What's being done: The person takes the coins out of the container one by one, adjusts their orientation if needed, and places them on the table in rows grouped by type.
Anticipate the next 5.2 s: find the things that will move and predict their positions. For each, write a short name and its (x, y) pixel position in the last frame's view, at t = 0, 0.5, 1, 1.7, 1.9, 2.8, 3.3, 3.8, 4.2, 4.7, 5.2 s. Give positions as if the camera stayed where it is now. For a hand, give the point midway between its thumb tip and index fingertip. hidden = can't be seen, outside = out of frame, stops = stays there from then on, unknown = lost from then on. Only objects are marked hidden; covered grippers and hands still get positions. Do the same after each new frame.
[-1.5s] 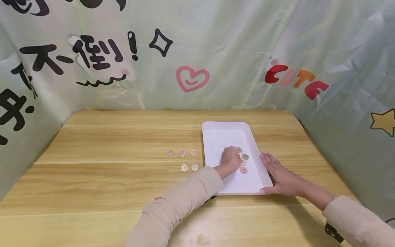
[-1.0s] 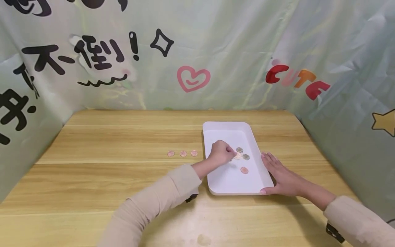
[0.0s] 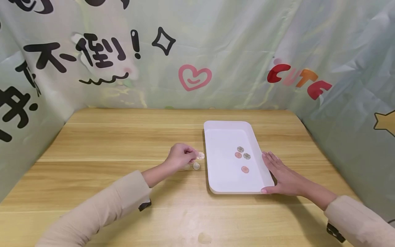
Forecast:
silver coin: (200, 156) (175, 162) (172, 166) stops
copper coin: (245, 169) (245, 169) (245, 169) (245, 169) (245, 169) (245, 169) (245, 169) (246, 168) (246, 169) (237, 161) (222, 156)
left hand: (200, 157) (174, 164) (172, 168) (193, 146) (206, 146) (251, 158) (250, 169) (251, 171) (248, 169) (237, 161) (222, 156)

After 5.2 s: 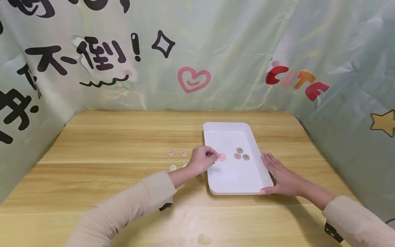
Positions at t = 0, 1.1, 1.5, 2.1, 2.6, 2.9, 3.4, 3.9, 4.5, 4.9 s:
copper coin: (222, 157) (168, 152) (159, 154) stops
left hand: (221, 157) (168, 154) (159, 156) (158, 156) (169, 148) (181, 146) (205, 142) (236, 136) (252, 129) (246, 134)

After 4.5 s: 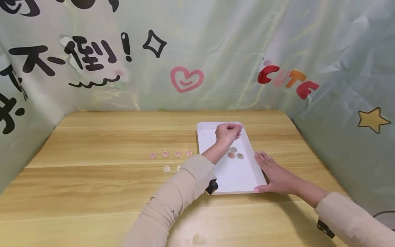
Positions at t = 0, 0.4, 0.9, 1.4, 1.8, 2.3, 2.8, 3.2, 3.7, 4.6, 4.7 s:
silver coin: (233, 150) (233, 150) (233, 150) (233, 150) (234, 150) (234, 148) (237, 141) (223, 139) (204, 139) (164, 154) (161, 156)
left hand: (245, 128) (239, 133) (238, 139) (238, 149) (237, 150) (235, 147) (238, 141) (225, 140) (206, 140) (164, 155) (161, 158)

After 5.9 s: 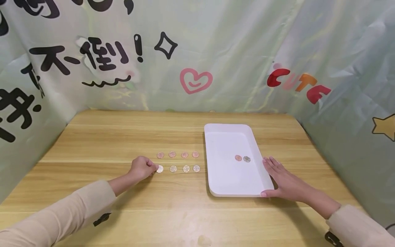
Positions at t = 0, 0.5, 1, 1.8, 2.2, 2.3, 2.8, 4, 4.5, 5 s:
copper coin: (238, 158) (238, 158) (238, 158) (238, 158) (238, 158) (238, 158) (238, 158) (238, 158) (240, 157) (247, 149)
left hand: (158, 171) (159, 171) (166, 158) (201, 148) (224, 138) (229, 134) (254, 122) (243, 159) (242, 157) (246, 150)

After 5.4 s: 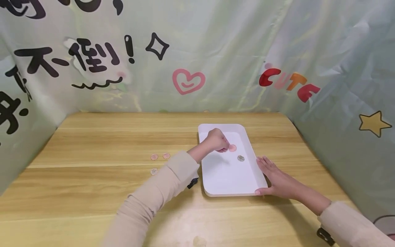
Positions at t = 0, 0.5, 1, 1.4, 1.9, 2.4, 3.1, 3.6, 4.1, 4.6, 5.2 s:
copper coin: (232, 148) (216, 150) (199, 152) (181, 151) (166, 152) (145, 155) (139, 158) stops
left hand: (233, 149) (217, 151) (199, 153) (182, 153) (165, 153) (144, 156) (138, 161) (139, 155) (174, 143) (207, 140) (237, 130)

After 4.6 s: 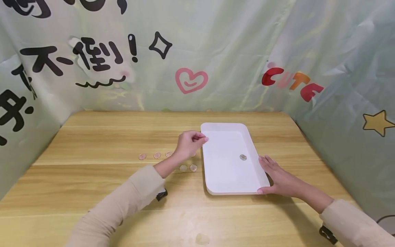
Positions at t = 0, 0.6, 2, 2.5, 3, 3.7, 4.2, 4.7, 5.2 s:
silver coin: (243, 157) (243, 157) (243, 157) (243, 158) (244, 157) (251, 152) (247, 144) (230, 148) (215, 151)
left hand: (210, 139) (239, 129) (247, 156) (247, 158) (247, 158) (251, 152) (248, 145) (232, 149) (217, 152)

